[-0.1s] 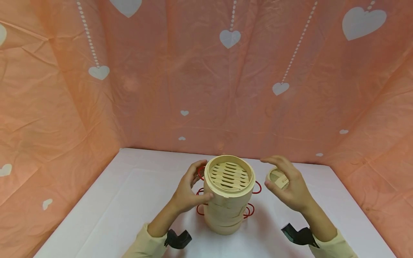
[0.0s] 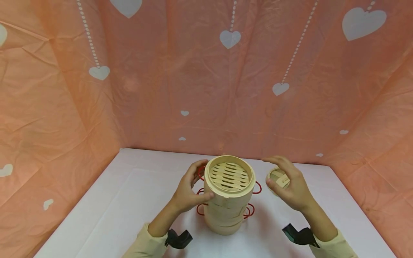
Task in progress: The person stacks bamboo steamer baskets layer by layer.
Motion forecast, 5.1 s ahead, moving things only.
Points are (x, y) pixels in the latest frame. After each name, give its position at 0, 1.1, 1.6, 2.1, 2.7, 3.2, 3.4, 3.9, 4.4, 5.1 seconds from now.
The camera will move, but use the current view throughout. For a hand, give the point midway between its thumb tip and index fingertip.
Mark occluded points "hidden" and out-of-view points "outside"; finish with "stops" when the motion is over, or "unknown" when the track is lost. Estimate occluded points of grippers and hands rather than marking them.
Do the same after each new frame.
round bamboo steamer lid: (283, 181) (283, 181) (283, 181) (283, 181) (283, 181) (284, 181) (283, 181) (284, 181) (283, 175) (282, 169)
right hand: (263, 171) (273, 180) (274, 187) (275, 190) (275, 192) (276, 192) (276, 192) (278, 190) (277, 186) (278, 180)

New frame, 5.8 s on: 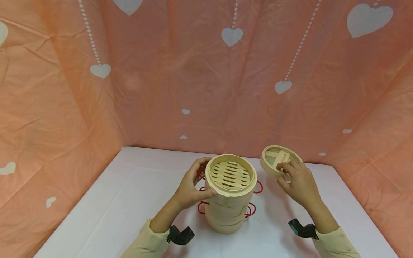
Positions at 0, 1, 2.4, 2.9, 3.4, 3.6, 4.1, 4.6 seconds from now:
round bamboo steamer lid: (281, 162) (276, 155) (249, 154) (239, 162) (234, 166) (233, 168) stops
right hand: (277, 174) (274, 169) (253, 174) (244, 182) (240, 186) (239, 187) stops

